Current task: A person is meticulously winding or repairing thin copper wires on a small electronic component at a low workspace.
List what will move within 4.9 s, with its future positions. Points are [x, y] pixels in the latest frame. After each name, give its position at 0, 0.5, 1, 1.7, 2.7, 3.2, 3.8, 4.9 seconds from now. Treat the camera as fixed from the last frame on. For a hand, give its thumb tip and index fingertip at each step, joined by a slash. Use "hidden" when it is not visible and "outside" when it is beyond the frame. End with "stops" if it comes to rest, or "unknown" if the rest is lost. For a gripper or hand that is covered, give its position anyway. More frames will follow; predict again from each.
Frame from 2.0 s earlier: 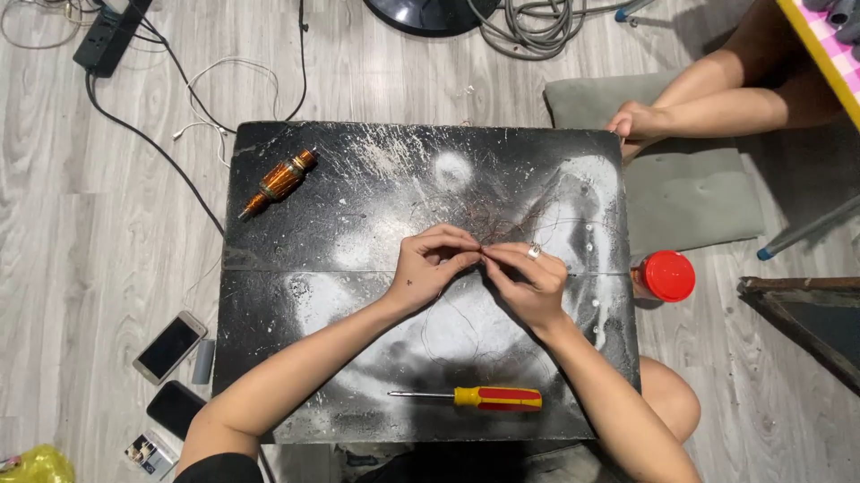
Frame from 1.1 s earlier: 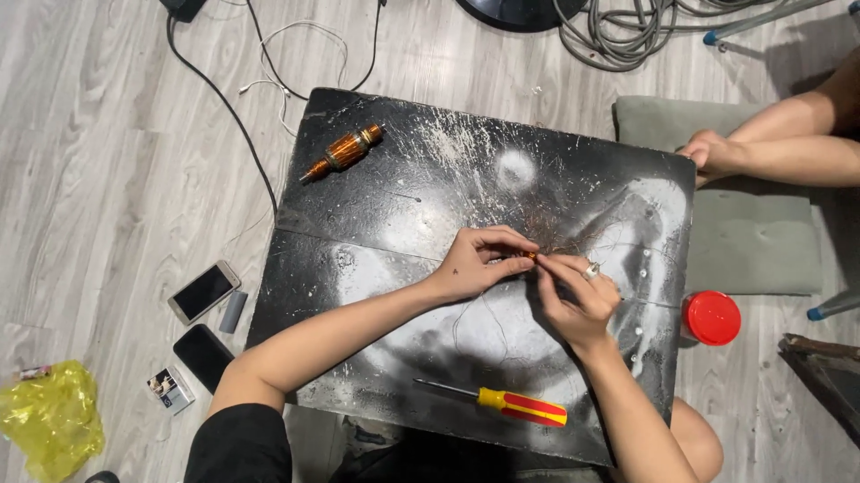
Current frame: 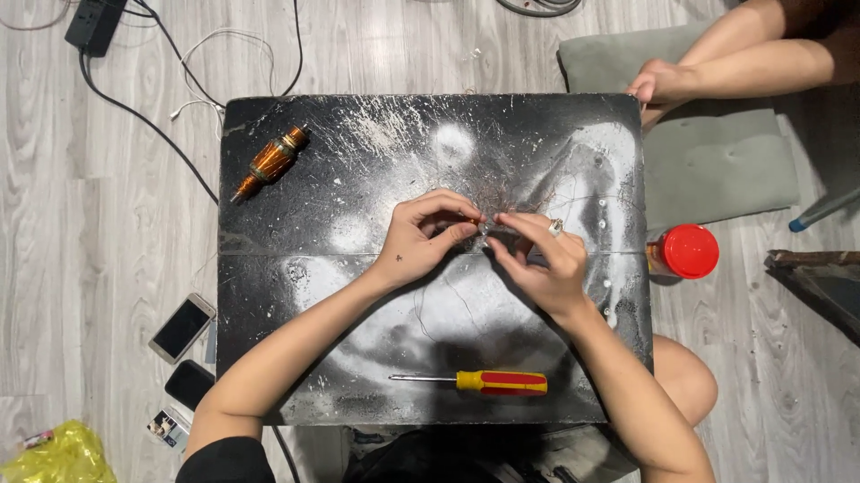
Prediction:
small copper wire coil: [482, 221] [484, 234] [484, 242] [483, 230] [490, 240] [478, 239] [484, 225] [484, 229]
left hand: [481, 227]/[482, 212] [488, 240]/[485, 222] [487, 251]/[477, 238] [481, 239]/[469, 210] [494, 254]/[484, 215] [479, 252]/[486, 216] [481, 228]/[483, 218] [484, 248]/[488, 219]
right hand: [493, 240]/[501, 223] [498, 241]/[490, 240] [489, 255]/[492, 244] [487, 240]/[486, 233] [494, 250]/[494, 246] [492, 251]/[485, 244] [488, 237]/[487, 221] [492, 244]/[482, 241]

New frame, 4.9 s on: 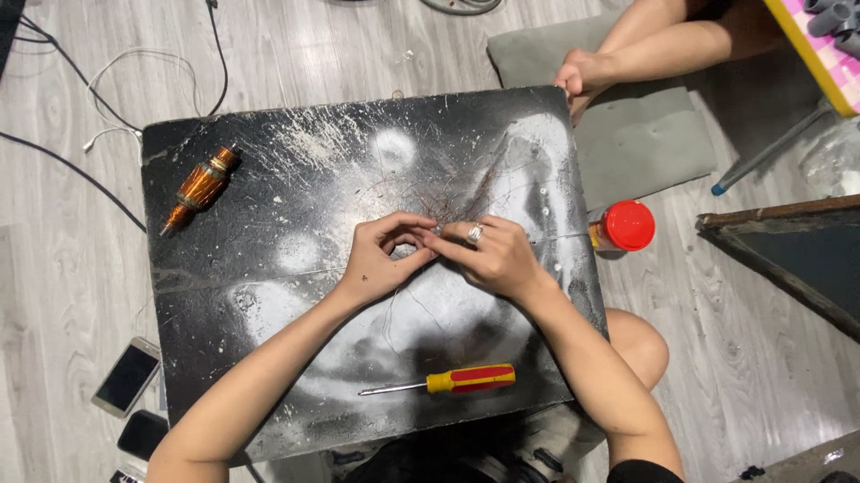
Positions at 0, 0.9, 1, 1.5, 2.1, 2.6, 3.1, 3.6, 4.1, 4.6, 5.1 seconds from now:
left hand: [435, 249]/[436, 221] [431, 243]/[426, 230] [428, 241]/[424, 227] [427, 242]/[424, 238] [423, 239]/[417, 243] [427, 246]/[423, 242] stops
right hand: [442, 246]/[432, 244] [428, 238]/[429, 235] [429, 238]/[430, 235] [422, 252]/[425, 235] [439, 245]/[440, 230] [449, 244]/[446, 228] [449, 245]/[443, 228] [456, 235]/[447, 219] [447, 241]/[437, 231] [440, 251]/[435, 238] [446, 239]/[449, 235]

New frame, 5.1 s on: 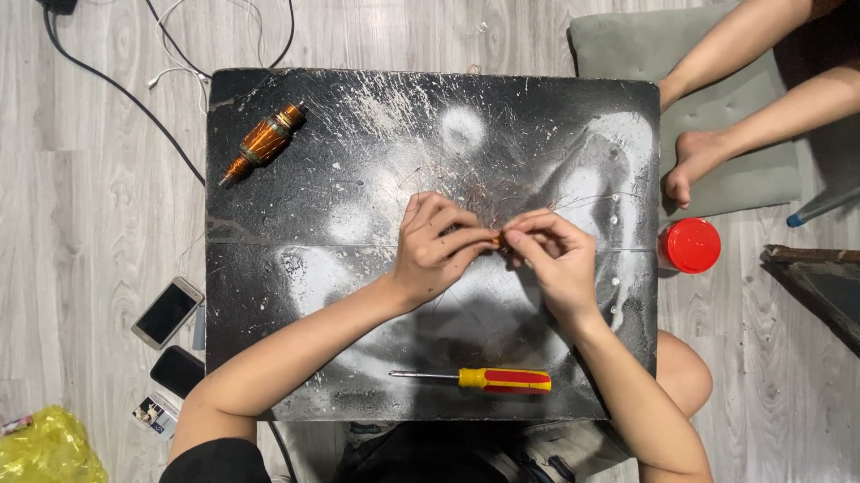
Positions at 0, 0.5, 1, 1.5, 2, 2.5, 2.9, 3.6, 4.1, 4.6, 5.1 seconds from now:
small copper wire coil: [499, 240] [483, 219] [493, 236] [505, 232] [512, 232] [507, 233] [509, 232] [520, 223] stops
left hand: [494, 240]/[492, 236] [487, 223]/[488, 215] [494, 236]/[497, 228] [491, 226]/[495, 218] [494, 242]/[494, 215] [486, 231]/[485, 221] [489, 225]/[490, 219] [488, 224]/[489, 217] [487, 223]/[484, 211] [494, 234]/[487, 222] [487, 223]/[479, 215]
right hand: [507, 233]/[511, 230] [523, 226]/[537, 231] [493, 236]/[495, 230] [503, 235]/[507, 231] [510, 238]/[515, 225] [508, 239]/[511, 228] [509, 237]/[510, 226] [514, 230]/[515, 221] [512, 233]/[514, 226] [517, 229]/[519, 220] [515, 227]/[518, 217]

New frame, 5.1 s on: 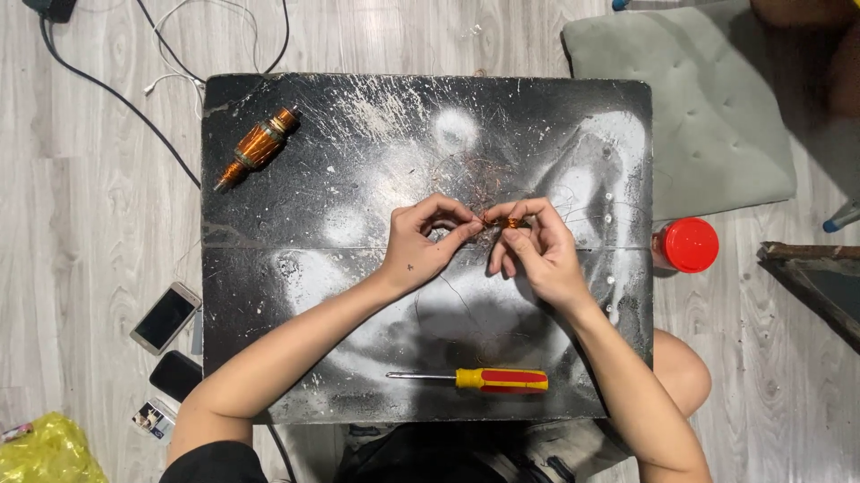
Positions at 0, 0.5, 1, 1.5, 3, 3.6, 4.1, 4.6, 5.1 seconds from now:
small copper wire coil: [512, 223] [513, 217] [503, 227] [503, 228] [483, 241] [482, 245] [495, 242] [504, 230] [495, 232]
left hand: [479, 224]/[472, 216] [478, 224]/[482, 225] [484, 231]/[491, 227] [472, 219]/[472, 221] [458, 205]/[464, 206] [460, 214]/[467, 214] [468, 215]/[474, 214] [473, 215]/[476, 212] [479, 216]/[481, 218]
right hand: [508, 228]/[511, 217] [511, 223]/[517, 211] [496, 235]/[500, 224] [503, 234]/[500, 224] [483, 244]/[476, 238] [484, 248]/[479, 246] [487, 244]/[495, 243] [498, 234]/[509, 230] [491, 231]/[496, 231]

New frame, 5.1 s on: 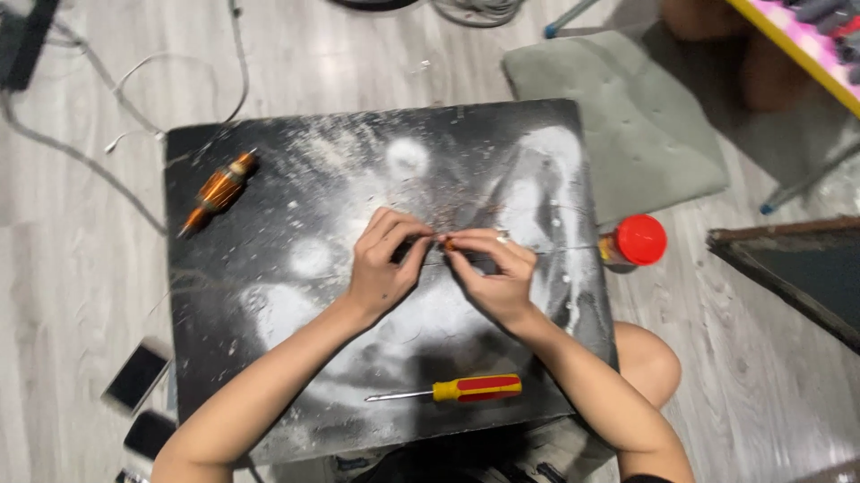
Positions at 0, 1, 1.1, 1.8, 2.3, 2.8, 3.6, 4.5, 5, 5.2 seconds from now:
small copper wire coil: [447, 244] [435, 253] [433, 254] [437, 255] [430, 256] [431, 258] [434, 263] [445, 249] [435, 262] [433, 262]
left hand: [431, 232]/[434, 234] [420, 231]/[423, 231] [418, 233]/[423, 232] [423, 234]/[428, 235] [421, 229]/[423, 234] [421, 230]/[422, 229] [415, 230]/[417, 232] [417, 230]/[415, 230] stops
right hand: [443, 244]/[447, 243] [435, 252]/[433, 253] [435, 254]/[433, 253] [439, 259]/[435, 260] [431, 261]/[427, 261] [433, 262]/[430, 262] [437, 266]/[434, 268] [441, 253]/[446, 251] [435, 264]/[437, 264] [433, 265]/[433, 265]

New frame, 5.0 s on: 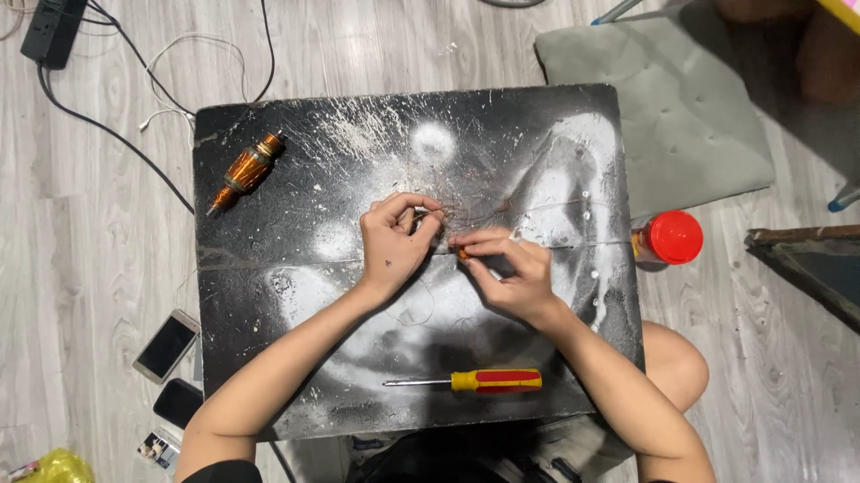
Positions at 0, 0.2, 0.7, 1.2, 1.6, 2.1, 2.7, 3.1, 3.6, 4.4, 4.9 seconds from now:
small copper wire coil: [462, 252] [460, 253] [485, 240] [492, 233] [490, 236] [489, 235] [485, 237] [476, 241] [479, 235] stops
left hand: [439, 216]/[438, 214] [441, 217]/[443, 214] [458, 225]/[457, 223] [458, 221]/[459, 217] [460, 225]/[462, 224] [460, 226]/[463, 223] [457, 225]/[456, 223] [450, 227]/[451, 225] [456, 230]/[456, 226] [463, 231]/[466, 228] [471, 236]/[474, 230]
right hand: [462, 255]/[464, 255] [460, 256]/[460, 256] [483, 242]/[486, 242] [488, 235]/[498, 232] [485, 237]/[497, 236] [487, 236]/[496, 235] [483, 240]/[490, 238] [475, 243]/[480, 242] [479, 237]/[481, 238] [476, 235]/[482, 235] [481, 240]/[493, 232]

